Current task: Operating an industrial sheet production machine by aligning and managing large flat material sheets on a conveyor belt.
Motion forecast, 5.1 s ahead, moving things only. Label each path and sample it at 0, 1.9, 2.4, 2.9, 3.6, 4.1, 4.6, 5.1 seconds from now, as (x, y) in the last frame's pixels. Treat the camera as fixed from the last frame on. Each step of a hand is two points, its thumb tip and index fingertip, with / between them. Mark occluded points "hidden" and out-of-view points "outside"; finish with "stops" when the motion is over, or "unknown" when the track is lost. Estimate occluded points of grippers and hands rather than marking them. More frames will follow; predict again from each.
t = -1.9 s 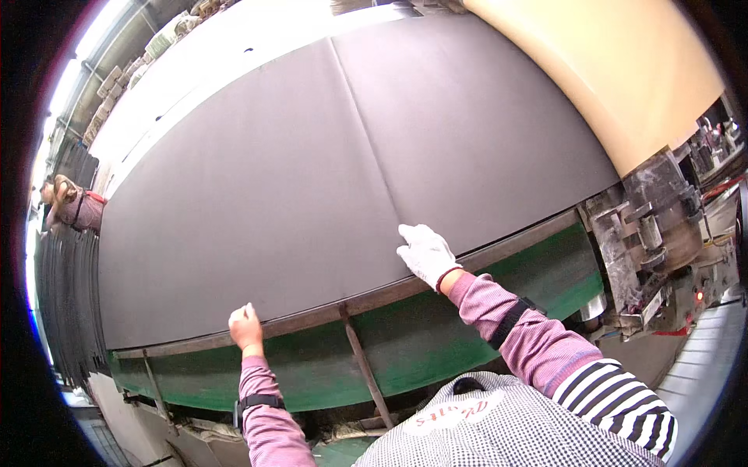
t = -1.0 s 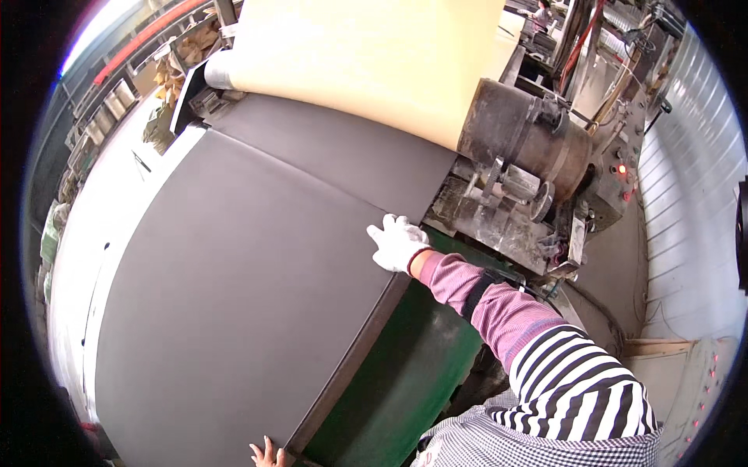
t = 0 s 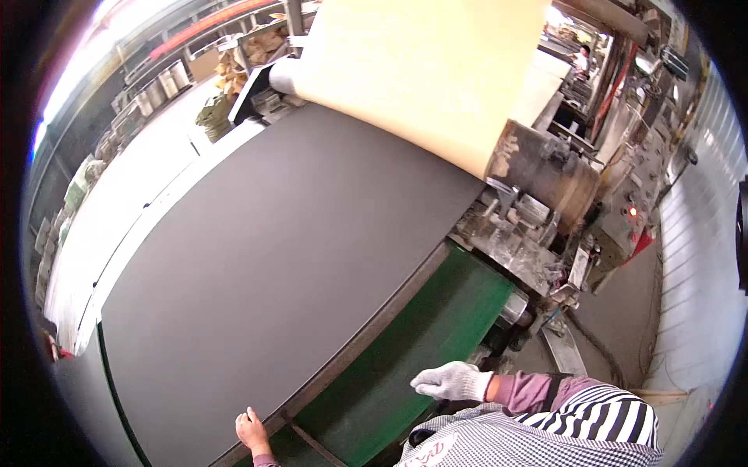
dark gray foam sheet: (275, 251) (381, 176) (381, 176) (381, 176) hidden hidden hidden hidden
dark gray foam sheet: (88, 403) (180, 356) (208, 332) (260, 280) (338, 219) (304, 234) (298, 242) (301, 247)
left hand: (251, 411)/(249, 415) (229, 430)/(217, 430) (247, 435)/(241, 432) (252, 420)/(247, 415) (343, 345)/(330, 334) (259, 402)/(259, 407) (313, 367)/(311, 359) (265, 394)/(262, 391)
right hand: (421, 392)/(415, 387) (290, 324)/(296, 301) (339, 313)/(341, 295) (393, 280)/(394, 257) (440, 210)/(439, 206) (413, 369)/(408, 366) (464, 412)/(453, 404) (491, 399)/(493, 394)

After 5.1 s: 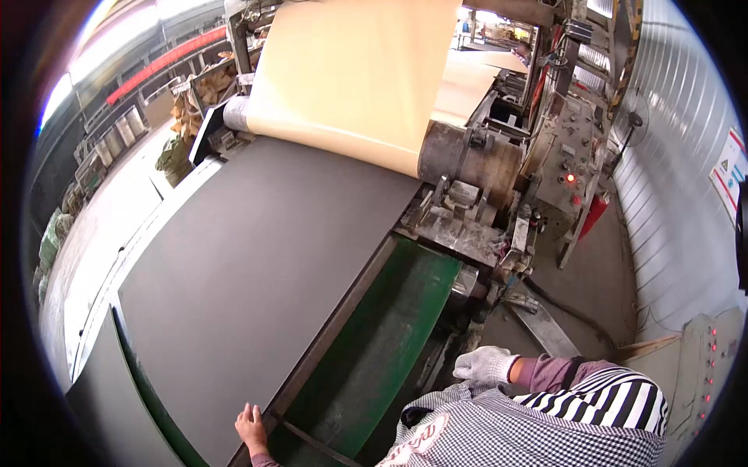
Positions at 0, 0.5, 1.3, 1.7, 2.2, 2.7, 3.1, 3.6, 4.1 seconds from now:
dark gray foam sheet: (263, 269) (261, 268) (341, 189) (341, 189) (341, 189) hidden hidden hidden hidden
dark gray foam sheet: (111, 414) (111, 414) (133, 416) (171, 302) (271, 231) (281, 224) (264, 242) (196, 287) (249, 279)
left hand: (251, 410)/(248, 408) (281, 385)/(277, 393) (224, 456)/(227, 465) (253, 438)/(247, 439) (255, 436)/(251, 428) (298, 362)/(290, 358) (260, 425)/(255, 412) (287, 372)/(279, 382) (253, 421)/(245, 424)
right hand: (458, 374)/(461, 371) (419, 351)/(419, 348) (310, 323)/(292, 308) (329, 304)/(328, 290) (367, 247)/(365, 231) (343, 247)/(339, 238) (360, 337)/(352, 333) (388, 387)/(382, 381) (407, 385)/(402, 379)

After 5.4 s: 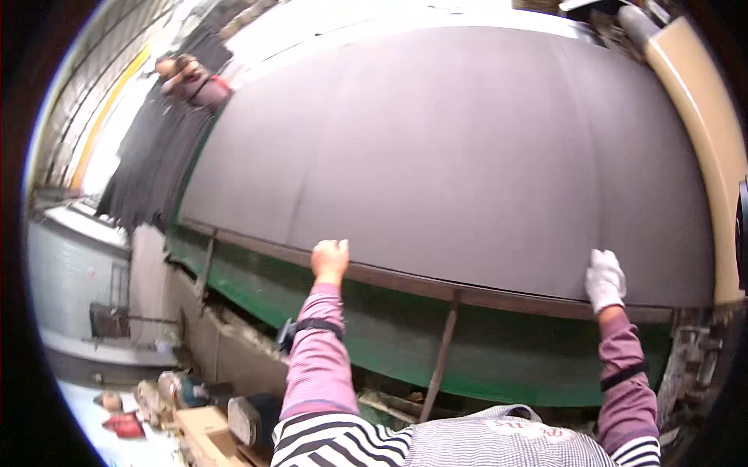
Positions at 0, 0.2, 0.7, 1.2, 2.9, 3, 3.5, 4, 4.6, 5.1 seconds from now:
dark gray foam sheet: (392, 158) (408, 149) (583, 165) (625, 178) (611, 184) stops
dark gray foam sheet: hidden hidden hidden hidden (338, 134) (338, 134) (366, 144) (450, 141) (593, 174) (638, 185)
left hand: (347, 241)/(338, 246) (371, 250)/(360, 251) (377, 262)/(391, 252) (525, 290)/(518, 261) (458, 264)/(446, 255) (467, 268)/(455, 259) (383, 247)/(380, 245) (350, 247)/(341, 245) (386, 255)/(386, 249) (505, 285)/(500, 271)
right hand: (598, 266)/(595, 263) (618, 273)/(618, 265) (653, 288)/(662, 266) (667, 281)/(667, 274) (572, 410)/(573, 405) (576, 405)/(576, 401) (510, 264)/(514, 246) (573, 262)/(573, 260) (638, 293)/(648, 268) (669, 282)/(666, 279)

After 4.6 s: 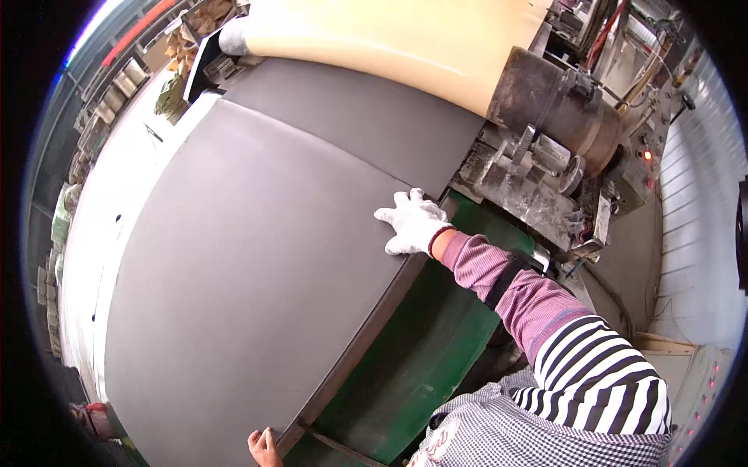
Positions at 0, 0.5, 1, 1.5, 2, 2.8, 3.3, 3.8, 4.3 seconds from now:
dark gray foam sheet: (245, 269) (279, 216) (244, 265) (249, 262) (282, 239) (264, 232) stops
dark gray foam sheet: hidden hidden hidden hidden hidden (157, 438) (157, 391) (164, 351) (315, 152)
left hand: (270, 432)/(266, 428) (324, 374)/(313, 368) (294, 382)/(281, 379) (291, 401)/(285, 397) (266, 431)/(262, 427) (260, 430)/(258, 431) (248, 455)/(243, 459) (285, 430)/(276, 426) (293, 421)/(284, 412)
right hand: (401, 245)/(387, 216) (422, 185)/(420, 185) (390, 373)/(382, 366) unknown

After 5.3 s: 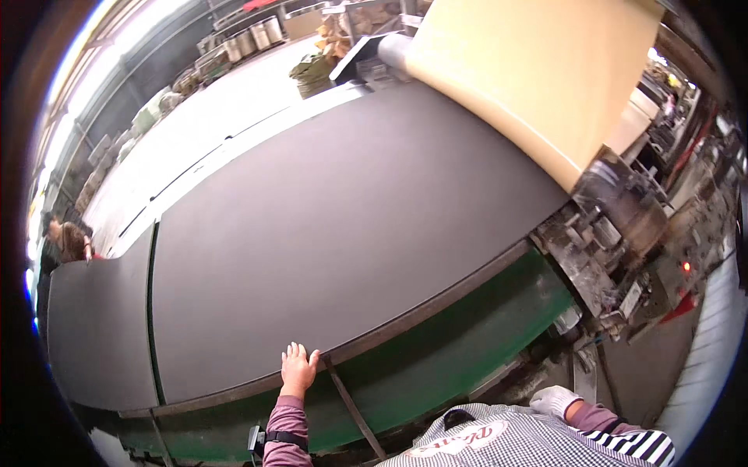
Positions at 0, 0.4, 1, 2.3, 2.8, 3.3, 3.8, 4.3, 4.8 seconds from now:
dark gray foam sheet: (339, 228) (355, 263) (398, 212) (471, 165) (471, 165) hidden hidden hidden hidden
dark gray foam sheet: (99, 333) (99, 333) (99, 333) (292, 228) (408, 193) (422, 190) (372, 210) (203, 312) (395, 212)
left hand: (316, 352)/(298, 345) (385, 317)/(362, 311) (302, 348)/(283, 345) (275, 372)/(269, 373) (267, 369)/(262, 380) (353, 338)/(345, 342) (313, 354)/(309, 346) (383, 317)/(371, 322) (288, 360)/(287, 351)
right hand: (531, 406)/(531, 403) (543, 433)/(544, 432) (544, 416)/(549, 416) (431, 268)/(431, 264) (493, 251)/(491, 227) (512, 232)/(510, 229) (481, 363)/(477, 353) (497, 382)/(494, 378) (495, 380)/(490, 375)

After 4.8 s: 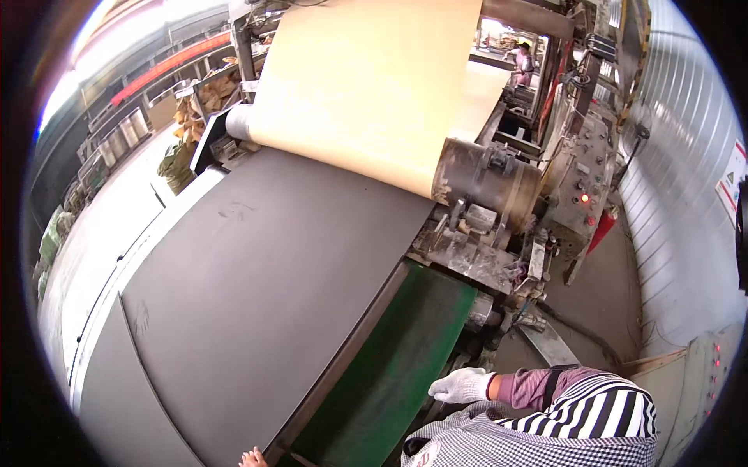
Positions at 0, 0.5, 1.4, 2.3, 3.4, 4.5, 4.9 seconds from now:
dark gray foam sheet: (269, 292) (273, 283) (348, 208) (348, 208) hidden hidden hidden
dark gray foam sheet: (123, 409) (123, 409) (170, 358) (299, 244) (249, 293) (271, 285) (270, 288)
dark gray foam sheet: hidden hidden hidden hidden (91, 410) (91, 410) (156, 421)
left hand: (257, 456)/(252, 448) (299, 405)/(289, 402) outside (279, 432)/(280, 422) (276, 422)/(273, 424) (261, 428)/(257, 432) (283, 426)/(275, 424)
right hand: (439, 396)/(433, 392) (409, 365)/(403, 360) (313, 352)/(310, 342) (394, 255)/(392, 242) (534, 417)/(535, 414) (527, 401)/(531, 399) (357, 374)/(346, 367)

